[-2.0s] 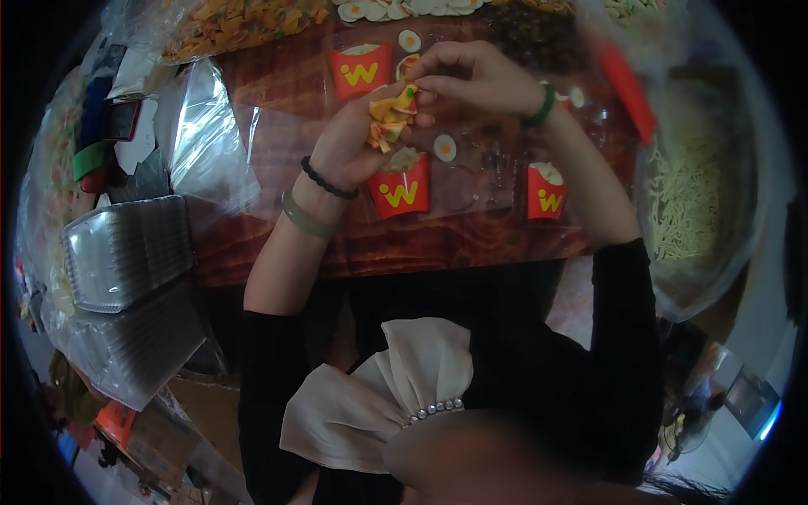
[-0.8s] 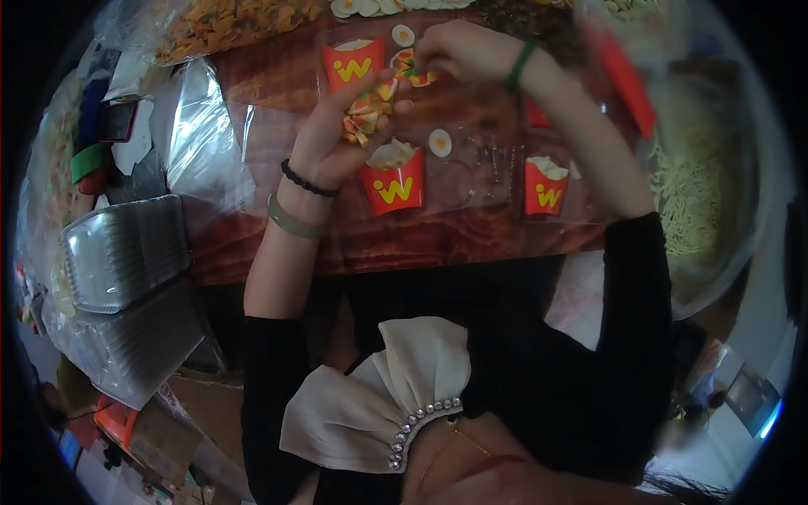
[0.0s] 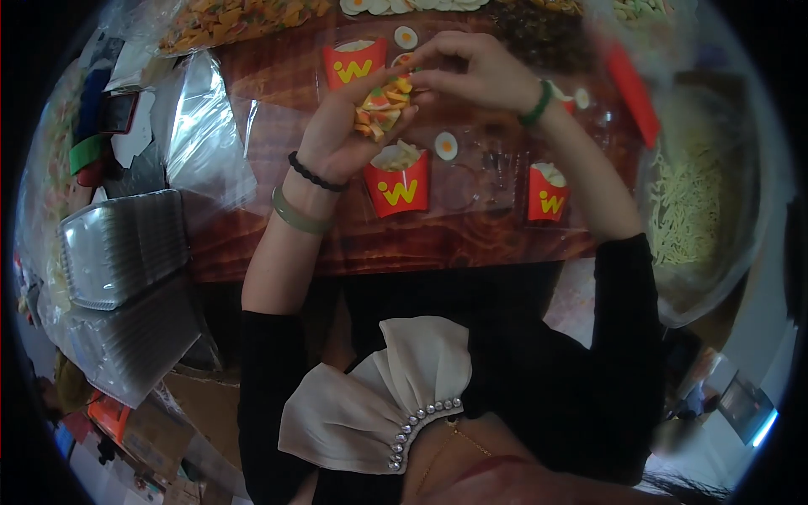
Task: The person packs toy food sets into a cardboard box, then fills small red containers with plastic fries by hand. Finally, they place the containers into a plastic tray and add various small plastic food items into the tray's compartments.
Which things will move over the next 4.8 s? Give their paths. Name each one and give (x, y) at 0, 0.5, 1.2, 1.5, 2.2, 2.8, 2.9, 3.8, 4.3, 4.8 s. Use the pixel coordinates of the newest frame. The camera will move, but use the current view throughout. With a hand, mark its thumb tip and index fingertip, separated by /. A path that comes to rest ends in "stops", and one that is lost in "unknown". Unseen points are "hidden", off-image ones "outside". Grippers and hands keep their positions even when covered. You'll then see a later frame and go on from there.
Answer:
handful of toy pizza slices: (381, 110) (385, 128) (412, 200) (429, 224) (447, 249) (441, 247) (441, 246) (437, 245) (444, 246) (449, 258)
toy pizza slice: hidden hidden hidden (449, 208) (462, 178) (450, 166) stops
left hand: (377, 73)/(406, 68) (381, 91)/(410, 83) (403, 166)/(436, 154) (419, 189)/(447, 175) (430, 216)/(455, 204) (419, 217)/(454, 204) (418, 216)/(456, 204) (410, 210)/(451, 199) (412, 207)/(456, 203) (421, 214)/(460, 208)
right hand: (425, 78)/(419, 67) (428, 56)/(420, 49) (435, 72)/(427, 60) (459, 199)/(459, 187) (473, 187)/(466, 174) (463, 180)/(458, 169) (461, 182)/(455, 171) (445, 177)/(448, 166) (450, 234)/(449, 220) (459, 236)/(455, 230)

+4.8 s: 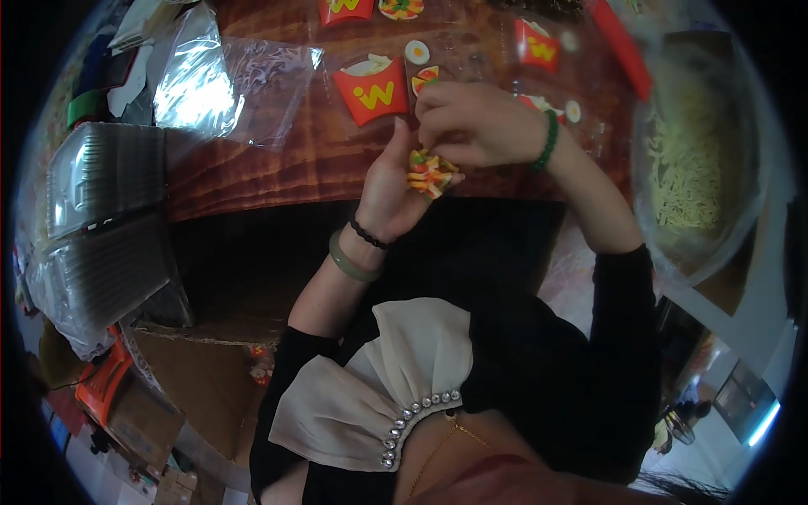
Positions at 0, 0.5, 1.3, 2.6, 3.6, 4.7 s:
handful of toy pizza slices: (431, 173) (415, 160) (423, 160) (429, 160) (424, 158) (423, 156)
left hand: (399, 122)/(442, 121) (391, 121)/(427, 117) (412, 126)/(441, 120) (423, 120)/(453, 115) (417, 121)/(439, 116) (415, 120)/(438, 113)
right hand: (441, 147)/(436, 138) (439, 97)/(436, 86) (448, 101)/(438, 93) (461, 118)/(455, 109) (449, 104)/(439, 93) (448, 93)/(443, 85)

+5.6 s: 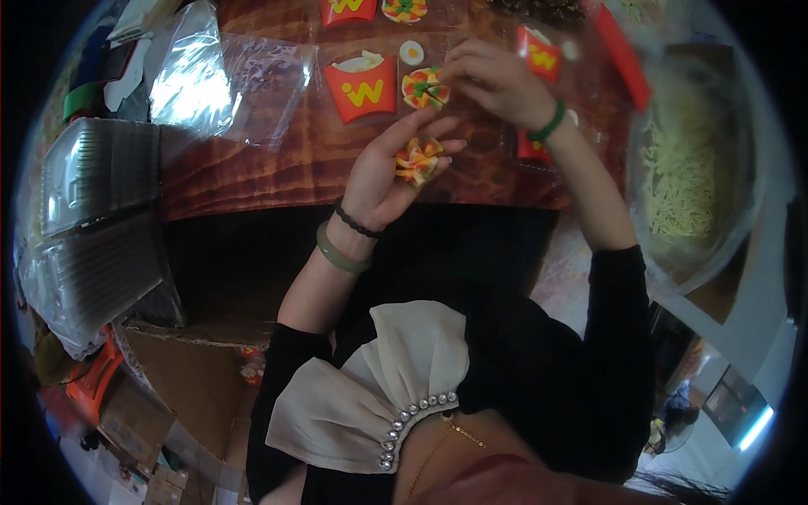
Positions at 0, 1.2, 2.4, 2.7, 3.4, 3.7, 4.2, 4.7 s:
handful of toy pizza slices: (418, 160) (409, 159) (476, 126) (541, 116) (535, 74) (538, 76) (541, 74) (549, 78)
toy pizza slice: hidden hidden hidden (569, 90) (575, 68) stops
left hand: (409, 118)/(437, 109) (391, 122)/(424, 114) (465, 80)/(501, 83) (553, 84)/(566, 95) (549, 50)/(552, 59) (553, 53)/(558, 64) (549, 45)/(562, 63) (555, 51)/(569, 62)
right hand: (453, 83)/(449, 75) (443, 70)/(437, 58) (510, 125)/(507, 115) (583, 91)/(578, 85) (579, 76)/(582, 68) (583, 67)/(582, 65) (572, 73)/(574, 71) (576, 85)/(572, 79)

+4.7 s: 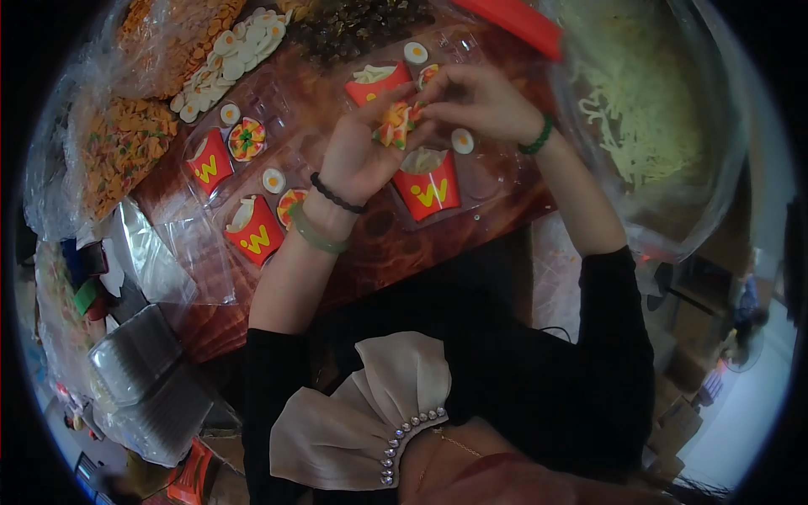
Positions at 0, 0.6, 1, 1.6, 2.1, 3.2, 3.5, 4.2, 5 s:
handful of toy pizza slices: (396, 126) (411, 135) (387, 139) (395, 128) (417, 139) (394, 137) (395, 137) (408, 135) (396, 130)
toy pizza slice: hidden hidden hidden hidden hidden (411, 97) (412, 97) (449, 93) (451, 94)
left hand: (382, 94)/(414, 86) (415, 94)/(430, 91) (382, 104)/(401, 98) (379, 98)/(405, 90) (407, 108)/(435, 106) (397, 100)/(414, 99) (401, 99)/(416, 97) (423, 94)/(437, 93) (410, 88)/(421, 88)
right hand: (432, 111)/(426, 104) (439, 81)/(439, 77) (437, 89)/(432, 83) (441, 95)/(437, 91) (447, 126)/(441, 119) (456, 94)/(448, 87) (461, 102)/(449, 99) (466, 90)/(461, 79) (455, 81)/(450, 74)

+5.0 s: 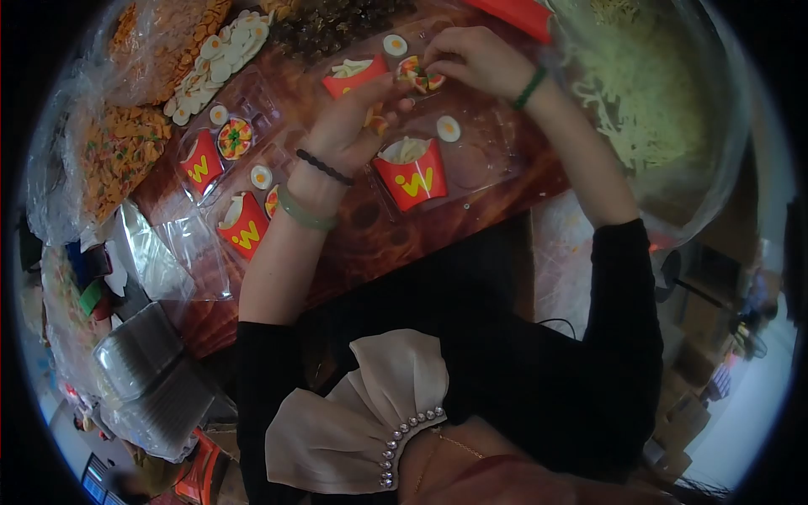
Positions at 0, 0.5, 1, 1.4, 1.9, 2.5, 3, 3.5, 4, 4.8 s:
handful of toy pizza slices: (376, 120) (375, 120) (372, 116) (380, 107) (392, 124) (379, 139) (379, 137) (384, 143) (422, 228) (424, 230)
toy pizza slice: hidden hidden hidden hidden hidden hidden hidden hidden (461, 162) (451, 144)
left hand: (387, 78)/(400, 77) (387, 78)/(400, 77) (373, 78)/(394, 75) (370, 74)/(400, 73) (404, 87)/(413, 76) (376, 99)/(395, 91) (374, 98)/(396, 89) (369, 116)/(400, 99) (421, 202)/(445, 182) (419, 201)/(447, 186)
right hand: (436, 68)/(431, 61) (435, 95)/(425, 87) (441, 78)/(437, 68) (431, 89)/(422, 75) (433, 96)/(427, 88) (433, 65)/(432, 58) (420, 86)/(415, 79) (432, 106)/(421, 88) (476, 177)/(471, 167) (461, 207)/(456, 194)

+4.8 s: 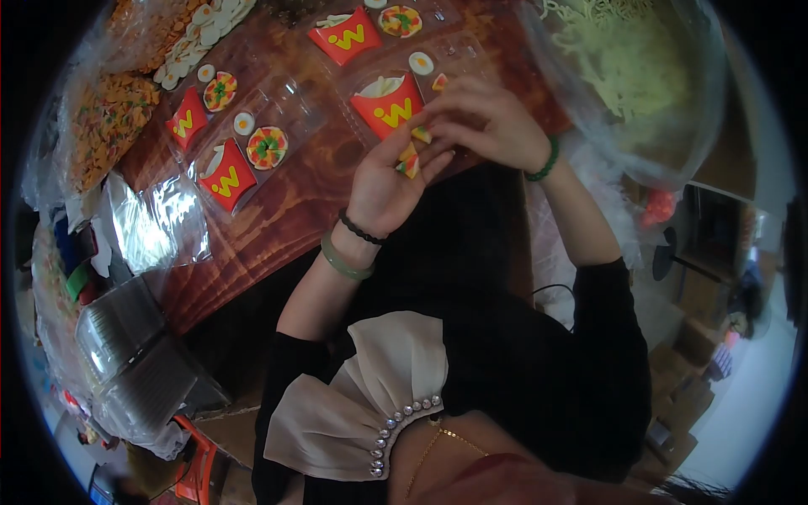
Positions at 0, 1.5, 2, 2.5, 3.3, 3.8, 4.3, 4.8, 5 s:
left hand: (401, 127)/(431, 115) (397, 125)/(437, 119) (396, 125)/(431, 116) (413, 115)/(454, 111) (441, 134)/(449, 125) (64, 108)/(67, 101) (71, 110)/(72, 108) unknown
right hand: (445, 127)/(440, 115) (456, 115)/(455, 107) (452, 110)/(442, 99) (449, 154)/(447, 146) (459, 93)/(458, 86) (405, 61)/(395, 41) (377, 63)/(368, 46) (243, 36)/(238, 26) (104, 57)/(110, 36)

